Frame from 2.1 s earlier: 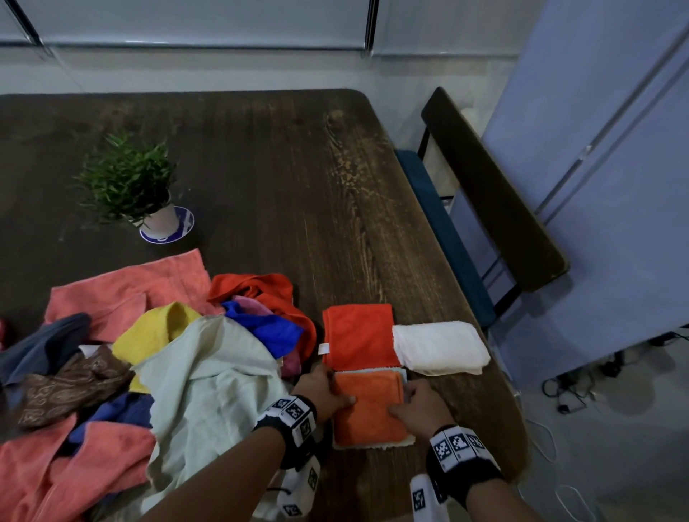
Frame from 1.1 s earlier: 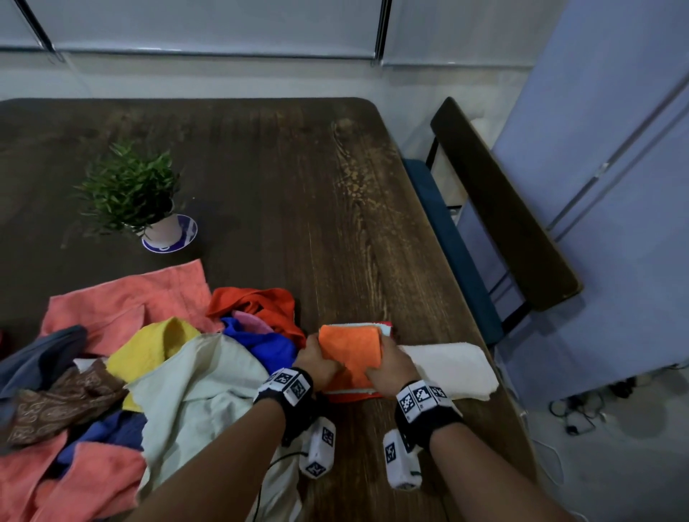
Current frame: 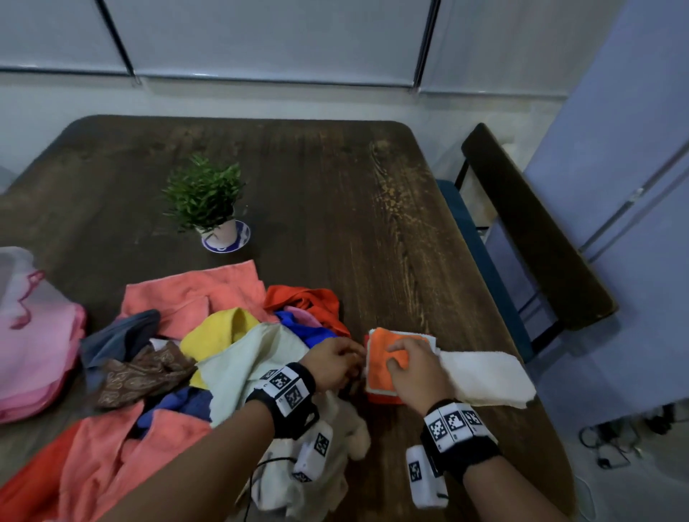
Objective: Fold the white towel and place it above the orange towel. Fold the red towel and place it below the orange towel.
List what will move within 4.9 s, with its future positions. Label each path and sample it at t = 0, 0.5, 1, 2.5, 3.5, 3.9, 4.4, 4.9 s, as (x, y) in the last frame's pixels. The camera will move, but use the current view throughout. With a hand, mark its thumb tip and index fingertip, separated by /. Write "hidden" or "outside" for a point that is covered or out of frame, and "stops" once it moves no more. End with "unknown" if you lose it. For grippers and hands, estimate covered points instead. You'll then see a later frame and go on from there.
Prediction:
folded orange towel with white towel backing: (394, 358) (345, 381) stops
red towel: (38, 481) (38, 481) (84, 474) (105, 392) (59, 297) (109, 396) (163, 415) (176, 426)
coral pink towel: (121, 461) (121, 461) (86, 483) outside stops
left hand: (353, 358)/(366, 361) (155, 382)/(153, 389) (70, 440)/(68, 428) (72, 378)/(92, 354) outside outside (26, 410)/(23, 411) (45, 478)/(57, 485)
right hand: (390, 359)/(386, 350) (208, 389)/(197, 391) (171, 442)/(174, 413) (67, 364)/(80, 354) (150, 255)/(134, 254) (194, 287)/(186, 291) (239, 372)/(224, 372) (234, 452)/(216, 456)

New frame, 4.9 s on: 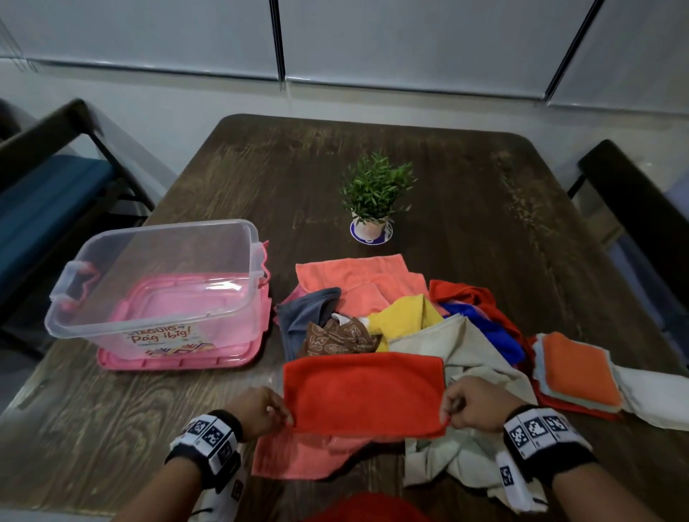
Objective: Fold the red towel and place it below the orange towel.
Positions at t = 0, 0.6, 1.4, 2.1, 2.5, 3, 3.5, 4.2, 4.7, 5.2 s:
red towel: (364, 394) (360, 282) (366, 403) (363, 398) (362, 400) (362, 398) (356, 376) (358, 340) (369, 312) (359, 332)
left hand: (280, 417)/(292, 425) (248, 223)/(254, 220) (282, 388)/(278, 394) (290, 368)/(286, 371) (291, 382)/(293, 362) (290, 375)/(289, 372) (345, 348)/(340, 304) (368, 298)/(359, 266) (332, 269)/(315, 263) (330, 280)/(315, 266)
right hand: (452, 425)/(441, 425) (485, 234)/(484, 230) (433, 377)/(432, 384) (414, 361)/(418, 363) (417, 357)/(422, 358) (417, 358)/(421, 357) (385, 332)/(393, 309) (377, 321)/(387, 288) (415, 256)/(425, 251) (417, 268)/(407, 266)

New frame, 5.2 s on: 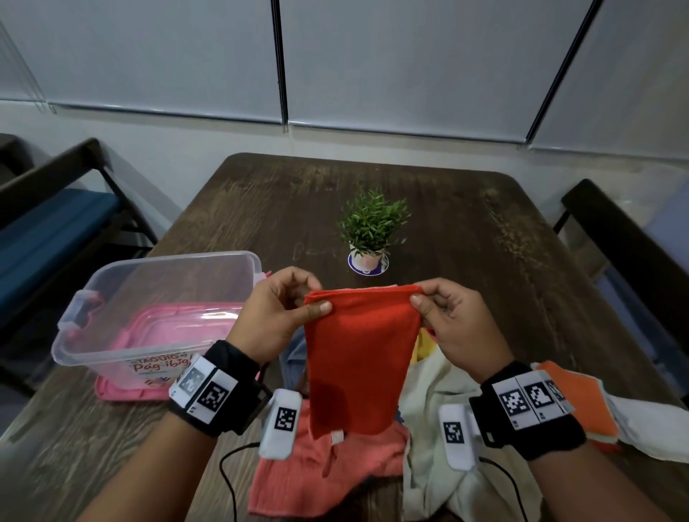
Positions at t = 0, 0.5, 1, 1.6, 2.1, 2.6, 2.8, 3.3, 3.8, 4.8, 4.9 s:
red towel: (360, 357) (360, 353) (358, 421) (362, 408) (366, 397) (479, 383) (568, 407) (664, 493) (680, 504) stops
left hand: (332, 308)/(319, 295) (333, 343)/(322, 345) (332, 404)/(323, 414) (336, 419)/(334, 416) (345, 406)/(335, 407) (446, 385)/(429, 382) (516, 415)/(503, 379) (588, 488)/(589, 471) (573, 437)/(563, 432) (593, 388)/(554, 375) (594, 392)/(559, 375)
right hand: (412, 297)/(403, 295) (398, 335)/(393, 338) (380, 457)/(377, 434) (383, 415)/(393, 410) (382, 411)/(386, 402) (487, 389)/(491, 369) (574, 416)/(582, 387) (673, 507)/(651, 490) (653, 468)/(656, 465) (603, 405)/(596, 391) (611, 407)/(607, 393)

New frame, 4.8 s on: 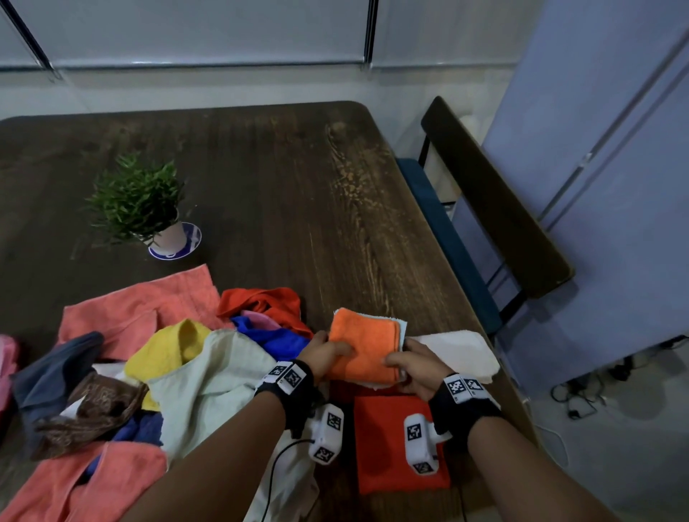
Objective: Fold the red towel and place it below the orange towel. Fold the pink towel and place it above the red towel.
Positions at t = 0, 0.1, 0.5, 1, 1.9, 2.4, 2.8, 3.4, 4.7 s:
folded orange towel with white towel backing: (366, 347) (371, 347) (430, 395) (477, 430) (469, 423) (468, 423) (462, 426) (468, 414) (468, 414)
red towel: (357, 396) (357, 396) (357, 396) (370, 357) (402, 419) (412, 450) (407, 457) (403, 476) hidden
coral pink towel: (86, 482) (86, 482) (86, 482) (86, 482) (86, 482) (86, 482) (86, 482) (86, 482) (106, 502)
left hand: (358, 351)/(344, 338) (362, 354)/(348, 336) (402, 377)/(396, 380) (360, 370)/(331, 362) (386, 429)/(363, 397) (383, 449)/(373, 413) (375, 446)/(362, 423) (366, 454)/(352, 404) (94, 456)/(99, 434)
right hand: (381, 360)/(381, 345) (386, 361)/(391, 343) (452, 412)/(451, 379) (499, 438)/(506, 414) (482, 429)/(500, 409) (481, 419)/(505, 395) (465, 415)/(475, 398) (409, 447)/(405, 414) (135, 469)/(137, 456)

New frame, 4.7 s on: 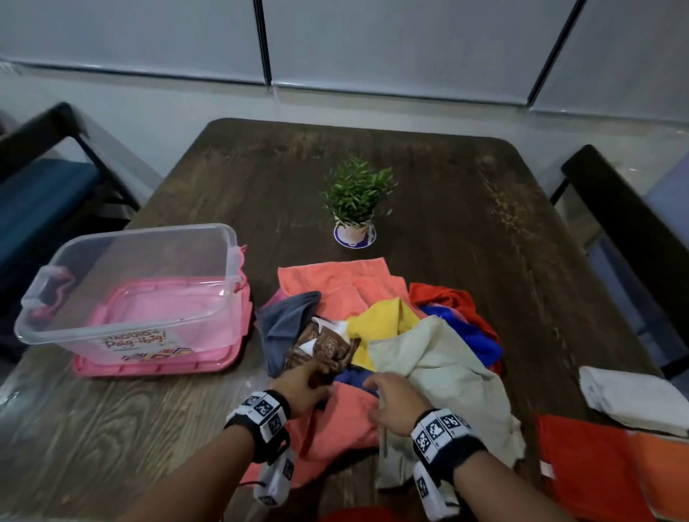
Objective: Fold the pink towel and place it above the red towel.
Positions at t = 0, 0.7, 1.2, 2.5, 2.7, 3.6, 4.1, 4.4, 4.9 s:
coral pink towel: (328, 430) (317, 361) (301, 284) (331, 302) (334, 379) (335, 396) (338, 396) (336, 395) (322, 371)
left hand: (331, 388)/(327, 372) (311, 259)/(305, 260) (216, 188)/(212, 187) (221, 271)/(234, 281) (242, 369)/(241, 382) (264, 354)/(262, 362) (274, 363)/(265, 360) (269, 360)/(263, 359) (347, 329)/(332, 319)
right hand: (369, 408)/(364, 398) (363, 315)/(367, 312) (414, 265)/(413, 264) (434, 276)/(424, 281) (411, 372)/(409, 381) (406, 358)/(408, 362) (401, 370)/(407, 358) (402, 363)/(405, 361) (340, 317)/(356, 306)

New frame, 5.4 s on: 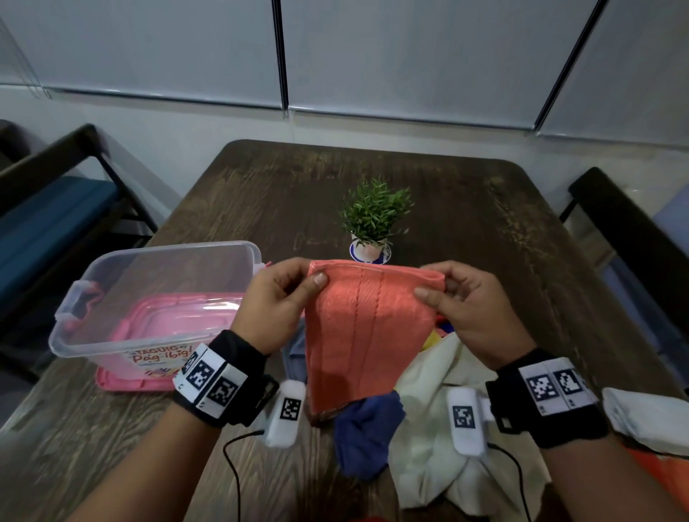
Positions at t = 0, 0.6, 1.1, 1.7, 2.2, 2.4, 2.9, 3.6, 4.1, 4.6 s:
coral pink towel: (364, 332) (371, 363) (372, 386) (378, 405) (374, 398) (378, 400) (397, 387) (608, 462) (653, 503) (639, 501)
left hand: (326, 279)/(333, 279) (328, 293)/(332, 292) (341, 394)/(329, 402) (348, 379)/(341, 381) (347, 354)/(345, 350) (358, 386)/(339, 355) (369, 362)/(360, 358) (562, 420)/(576, 397) (606, 498)/(619, 468) (588, 487)/(596, 454)
right hand: (414, 296)/(412, 279) (427, 287)/(421, 283) (404, 380)/(400, 383) (411, 391)/(415, 393) (400, 371)/(408, 373) (404, 370)/(410, 367) (425, 375)/(426, 363) (635, 472)/(632, 458) outside/(676, 484) (682, 512)/(663, 488)

